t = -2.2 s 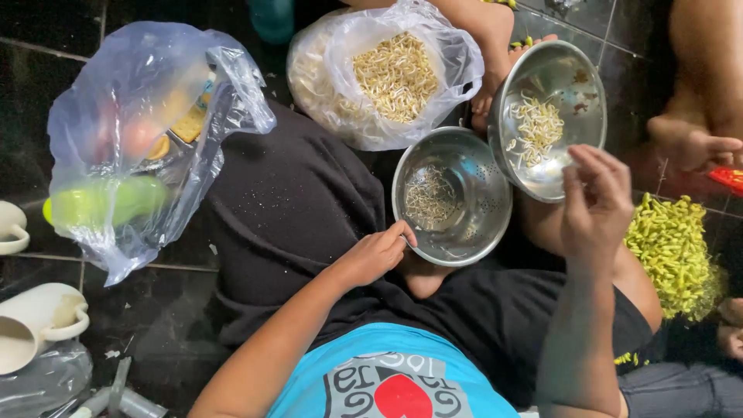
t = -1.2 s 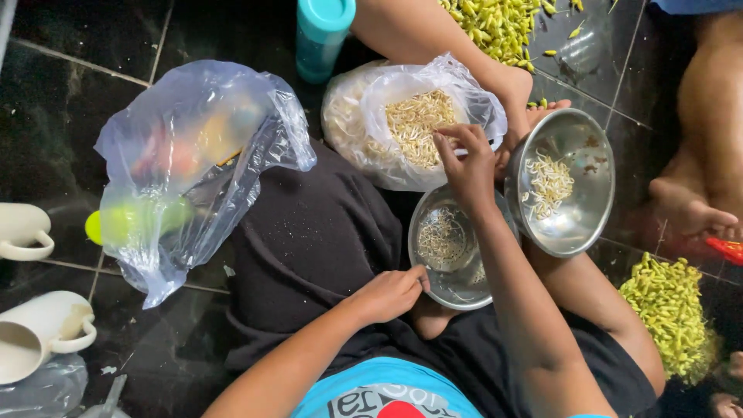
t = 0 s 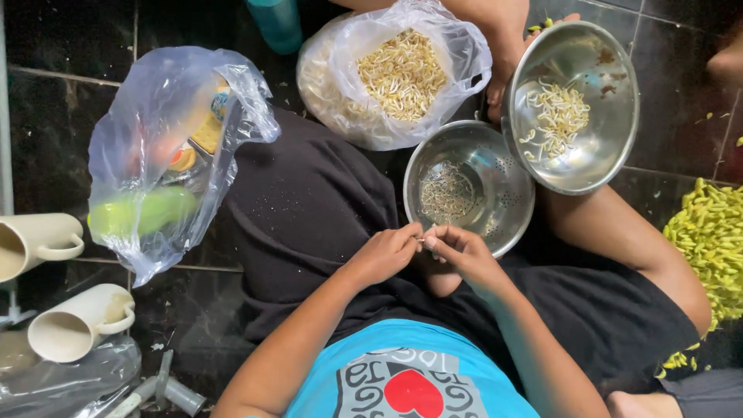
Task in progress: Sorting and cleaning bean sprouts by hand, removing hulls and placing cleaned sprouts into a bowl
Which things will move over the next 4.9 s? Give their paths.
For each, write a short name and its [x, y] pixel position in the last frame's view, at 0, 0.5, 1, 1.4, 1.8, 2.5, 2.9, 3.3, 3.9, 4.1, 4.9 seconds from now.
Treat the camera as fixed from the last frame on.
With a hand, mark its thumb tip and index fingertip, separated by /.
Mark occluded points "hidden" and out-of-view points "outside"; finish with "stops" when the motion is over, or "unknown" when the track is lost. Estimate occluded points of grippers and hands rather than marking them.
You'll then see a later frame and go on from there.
bean sprout: [423, 240] [441, 222] [506, 190] hidden hidden hidden hidden hidden hidden hidden hidden
bean sprout: hidden hidden hidden hidden hidden [423, 181] [417, 246] [416, 245] [422, 262] [434, 244] [434, 243]
left hand: [407, 241]/[420, 247] [407, 241]/[415, 252] [405, 246]/[420, 248] [403, 243]/[416, 245] [403, 245]/[411, 249] [403, 244]/[411, 242] [408, 252]/[414, 245] [411, 249]/[412, 243] [413, 258]/[408, 265] [414, 252]/[418, 258] [405, 247]/[420, 256]
right hand: [426, 242]/[423, 242] [439, 229]/[443, 219] [507, 194]/[507, 187] [466, 136]/[463, 123] [401, 94]/[390, 89] [425, 187]/[424, 177] [430, 261]/[422, 250] [424, 260]/[421, 246] [424, 273]/[425, 269] [437, 253]/[436, 247] [443, 244]/[447, 239]

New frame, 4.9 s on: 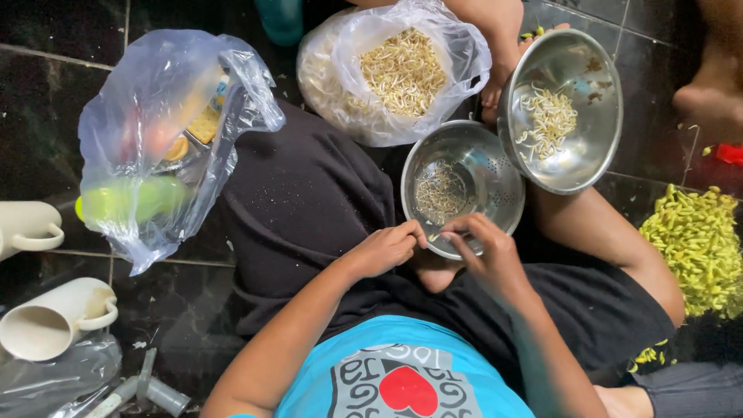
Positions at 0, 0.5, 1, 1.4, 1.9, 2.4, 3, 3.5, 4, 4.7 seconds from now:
bean sprout: hidden hidden hidden [419, 99] [439, 151] [420, 233] [421, 234] [421, 243] [421, 247] [419, 241]
right hand: [444, 238]/[448, 232] [461, 118]/[451, 103] [412, 104]/[403, 82] [419, 101]/[418, 92] [446, 145]/[445, 126] [418, 232]/[419, 222] [426, 238]/[427, 229] [428, 244]/[429, 240] [438, 247]/[437, 243] [427, 250]/[427, 240]

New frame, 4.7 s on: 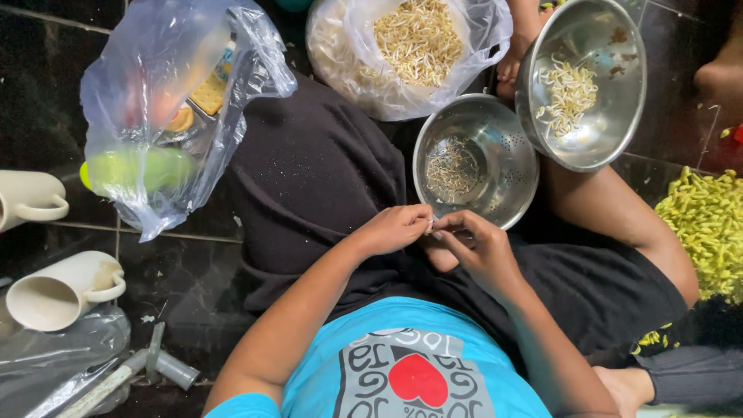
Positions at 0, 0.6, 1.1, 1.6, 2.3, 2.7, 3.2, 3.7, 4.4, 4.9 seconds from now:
bean sprout: [430, 224] [430, 223] [432, 228] [429, 228] [455, 211] [558, 92] hidden hidden hidden hidden
bean sprout: hidden hidden hidden hidden hidden hidden hidden [434, 73] [425, 81] [445, 161]
left hand: [421, 225]/[426, 236] [417, 224]/[432, 229] [425, 225]/[432, 233] [424, 224]/[430, 233] [414, 224]/[430, 230] [412, 226]/[429, 223] [408, 220]/[423, 223] [411, 219]/[425, 223] [413, 219]/[426, 224] [420, 218]/[423, 208]
right hand: [438, 233]/[438, 223] [430, 231]/[432, 218] [435, 229]/[442, 212] [454, 212]/[459, 193] [465, 214]/[459, 207] [560, 114]/[560, 91] [427, 69]/[422, 56] [433, 79]/[433, 73] [426, 87]/[428, 72] [448, 169]/[444, 159]

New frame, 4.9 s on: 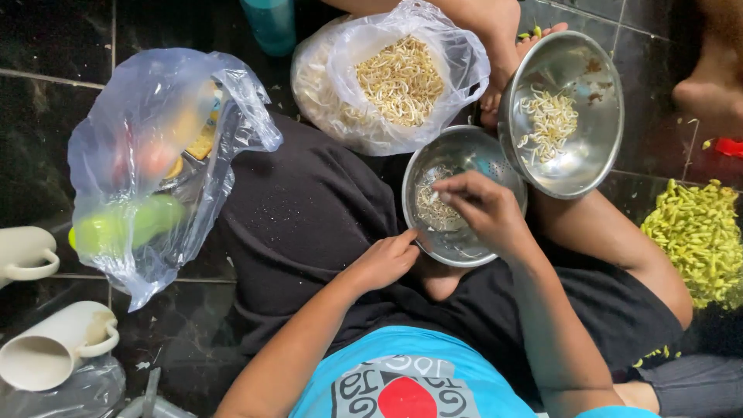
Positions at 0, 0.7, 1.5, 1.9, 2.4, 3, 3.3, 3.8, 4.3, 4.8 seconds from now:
bean sprout: [437, 192] [428, 246] [428, 253] [460, 244] [558, 160] hidden hidden hidden hidden hidden
bean sprout: hidden hidden hidden hidden hidden hidden [411, 119] [427, 241] [425, 244] [427, 249]
left hand: [416, 248]/[419, 235] [419, 251]/[431, 250] [417, 250]/[432, 252] [420, 256]/[445, 248] [414, 258]/[440, 245] [409, 254]/[424, 241] [410, 255]/[422, 239] [418, 248]/[427, 237] [419, 249]/[428, 242] [417, 249]/[433, 249]
right hand: [440, 199]/[435, 189] [434, 256]/[436, 243] [434, 265]/[433, 249] [470, 247]/[468, 241] [559, 167]/[558, 153] [403, 93]/[403, 80] [411, 126]/[414, 111] [437, 245]/[435, 233] [429, 249]/[428, 242] [431, 252]/[432, 247]

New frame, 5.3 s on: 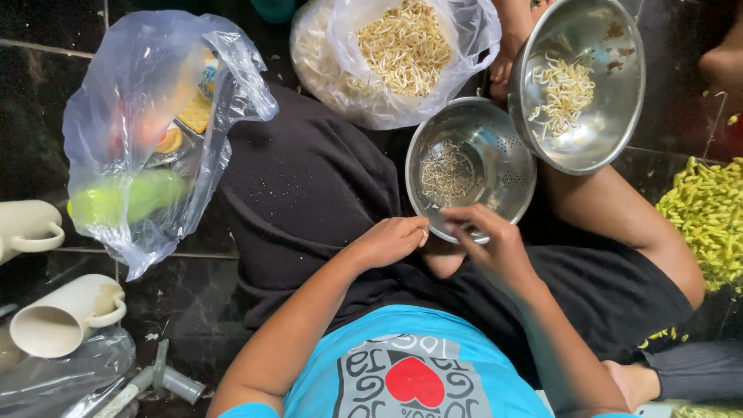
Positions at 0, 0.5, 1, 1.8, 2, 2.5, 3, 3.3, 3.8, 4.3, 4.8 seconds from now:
bean sprout: [427, 230] [426, 230] [529, 102] hidden hidden hidden hidden hidden hidden hidden hidden
bean sprout: hidden hidden hidden [406, 67] [429, 114] [426, 222] [432, 218] [435, 213] [505, 185] hidden hidden
left hand: [414, 235]/[431, 237] [414, 235]/[431, 234] [416, 236]/[438, 224] [410, 232]/[418, 220] [414, 232]/[420, 218] [417, 232]/[425, 234] [414, 228]/[430, 231] [415, 228]/[429, 232] [413, 232]/[434, 221] [412, 232]/[424, 225] [411, 235]/[425, 225]
right hand: [446, 230]/[442, 217] [439, 234]/[433, 229] [538, 122]/[529, 95] [405, 70]/[404, 64] [428, 118]/[432, 99] [430, 228]/[430, 218] [435, 229]/[437, 214] [439, 223]/[437, 208] [513, 197]/[509, 188] [442, 94]/[439, 84] [421, 65]/[421, 54]

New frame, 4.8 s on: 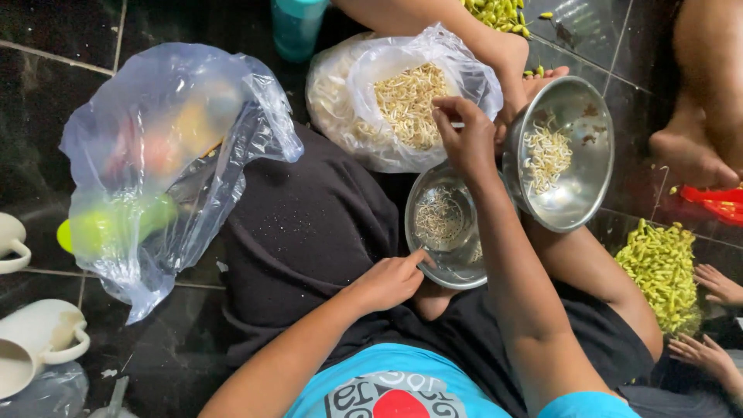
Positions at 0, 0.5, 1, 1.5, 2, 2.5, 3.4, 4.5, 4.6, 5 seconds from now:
bean sprout: [435, 108] [488, 177] [457, 249] [431, 263] [425, 272] [431, 268] [431, 267] [479, 247] [551, 211] hidden
left hand: [416, 272]/[426, 263] [416, 273]/[424, 262] [421, 271]/[432, 264] [426, 270]/[436, 260] [414, 270]/[431, 271] [417, 273]/[432, 268] [417, 267]/[428, 278] stops
right hand: [435, 114]/[435, 105] [492, 175]/[487, 160] [461, 249]/[455, 234] [434, 266]/[435, 261] [435, 282]/[431, 265] [439, 273]/[435, 264] [438, 274]/[440, 268] [482, 251]/[479, 242] [555, 222]/[558, 207] [453, 136]/[449, 122]

